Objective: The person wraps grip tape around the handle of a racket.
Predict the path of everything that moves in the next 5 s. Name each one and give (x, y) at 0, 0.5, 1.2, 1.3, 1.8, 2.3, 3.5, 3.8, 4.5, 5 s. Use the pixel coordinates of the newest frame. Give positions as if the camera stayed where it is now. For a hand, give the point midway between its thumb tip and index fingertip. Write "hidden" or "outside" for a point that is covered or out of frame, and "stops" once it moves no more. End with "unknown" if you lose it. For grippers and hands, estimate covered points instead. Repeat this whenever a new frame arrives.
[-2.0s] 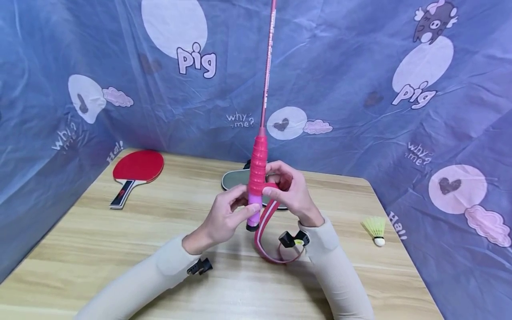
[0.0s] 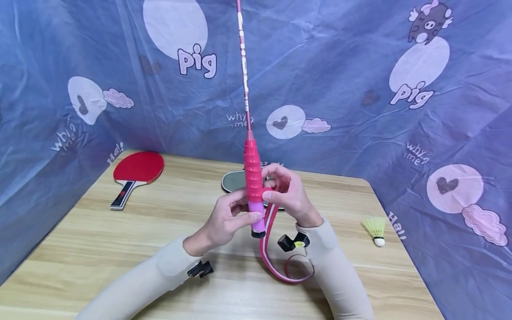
pink badminton racket: (251, 147) (262, 149) (265, 143) (266, 144) (261, 144) (265, 140) (263, 138) (267, 138) stops
right hand: (264, 187) (265, 189) (266, 182) (266, 182) (262, 182) (265, 181) (267, 177) (268, 177) (268, 180) (266, 184)

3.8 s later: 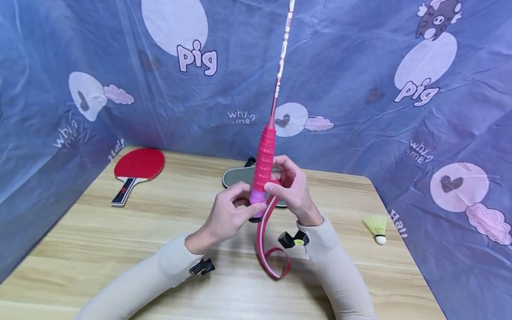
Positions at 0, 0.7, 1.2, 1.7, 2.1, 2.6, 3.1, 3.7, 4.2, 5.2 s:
pink badminton racket: (269, 135) (268, 136) (271, 137) (278, 140) (285, 142) (279, 135) (275, 135) (272, 137) (272, 133) (273, 126)
red grip tape: (267, 212) (267, 214) (265, 215) (263, 216) (259, 220) (267, 213) (270, 213) (262, 211) (262, 208) (266, 205)
left hand: (268, 203) (265, 204) (265, 206) (269, 208) (267, 204) (266, 199) (266, 200) (264, 202) (262, 199) (260, 194)
right hand: (269, 175) (270, 178) (267, 182) (268, 183) (270, 182) (266, 178) (267, 181) (264, 184) (266, 178) (269, 172)

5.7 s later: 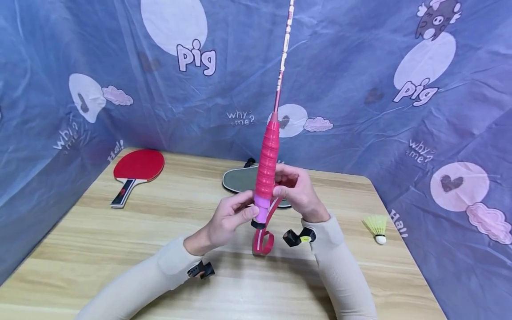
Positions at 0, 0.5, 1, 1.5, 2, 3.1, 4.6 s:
red grip tape: (273, 209) (261, 241) (276, 216) (277, 216) (272, 210) stops

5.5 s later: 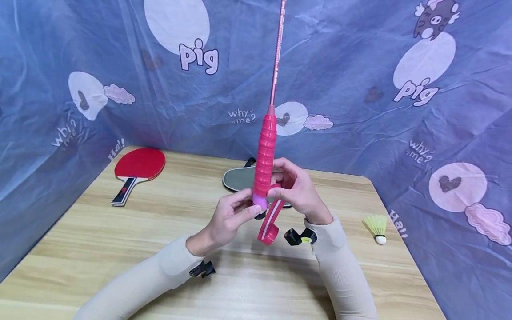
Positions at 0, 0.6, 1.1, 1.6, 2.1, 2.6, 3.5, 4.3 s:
pink badminton racket: (270, 124) (279, 127) (268, 124) (275, 124) (272, 122) (262, 121) (274, 123) (281, 125)

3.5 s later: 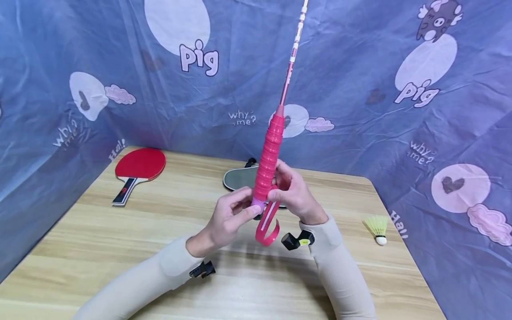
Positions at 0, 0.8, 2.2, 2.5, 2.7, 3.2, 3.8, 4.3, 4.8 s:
pink badminton racket: (277, 124) (284, 125) (294, 126) (288, 123) (285, 122) (275, 117) (273, 115) (270, 114) (266, 113)
red grip tape: (270, 210) (271, 209) (279, 209) (281, 210) (279, 210) (276, 207) stops

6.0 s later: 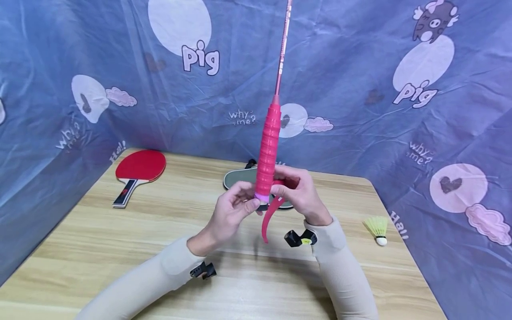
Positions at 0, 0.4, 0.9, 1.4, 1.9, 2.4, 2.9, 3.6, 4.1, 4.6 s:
pink badminton racket: (274, 113) (276, 111) (271, 109) (275, 106) (276, 106) (280, 106) (271, 105) (266, 108) (265, 108) (259, 106)
red grip tape: (275, 204) (274, 202) (273, 202) (274, 200) (272, 202) (272, 199) (262, 195) stops
left hand: (266, 198) (266, 198) (262, 196) (264, 195) (266, 199) (265, 193) (258, 188) stops
right hand: (269, 180) (271, 175) (267, 174) (271, 173) (272, 175) (271, 172) (262, 169) stops

